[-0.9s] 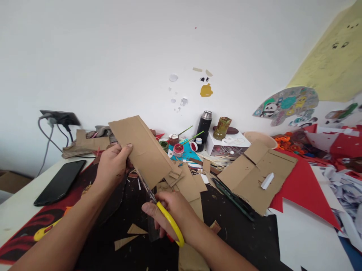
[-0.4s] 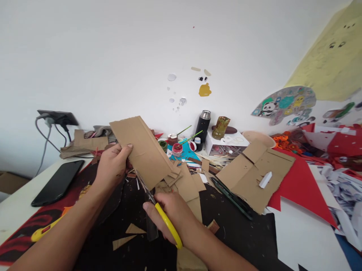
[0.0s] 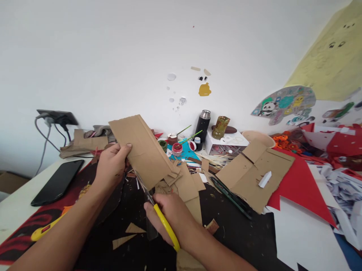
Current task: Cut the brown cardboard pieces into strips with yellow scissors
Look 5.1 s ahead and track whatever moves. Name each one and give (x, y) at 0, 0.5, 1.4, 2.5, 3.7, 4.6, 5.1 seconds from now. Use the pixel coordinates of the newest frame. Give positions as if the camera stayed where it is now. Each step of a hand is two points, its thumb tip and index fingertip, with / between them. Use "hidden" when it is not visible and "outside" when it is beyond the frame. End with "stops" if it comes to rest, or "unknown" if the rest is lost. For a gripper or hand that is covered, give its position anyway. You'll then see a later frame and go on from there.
rectangular brown cardboard piece: (141, 150) (140, 150) (139, 145) (129, 145) (141, 146) (138, 155) (137, 157)
scissors with yellow and red handles: (157, 210) (155, 211) (178, 187) (182, 180) (188, 179) (186, 181) (184, 182)
left hand: (131, 144)/(127, 156) (131, 144)/(126, 156) (131, 141)/(123, 150) (136, 153)/(136, 169) (79, 175)/(65, 180) (61, 170)/(56, 175) unknown
right hand: (146, 209)/(158, 216) (142, 213)/(156, 218) (169, 169)/(165, 181) (173, 165)/(176, 176) (179, 163)/(182, 175) (175, 165)/(179, 176) (173, 166)/(178, 176)

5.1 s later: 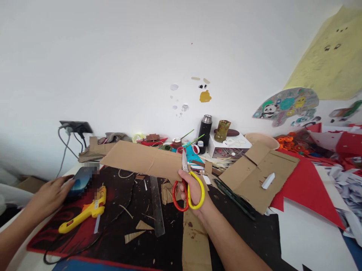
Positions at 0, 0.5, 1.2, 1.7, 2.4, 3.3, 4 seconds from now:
rectangular brown cardboard piece: (144, 160) (146, 157) (136, 155) (146, 156) (155, 164) (161, 174) (169, 167)

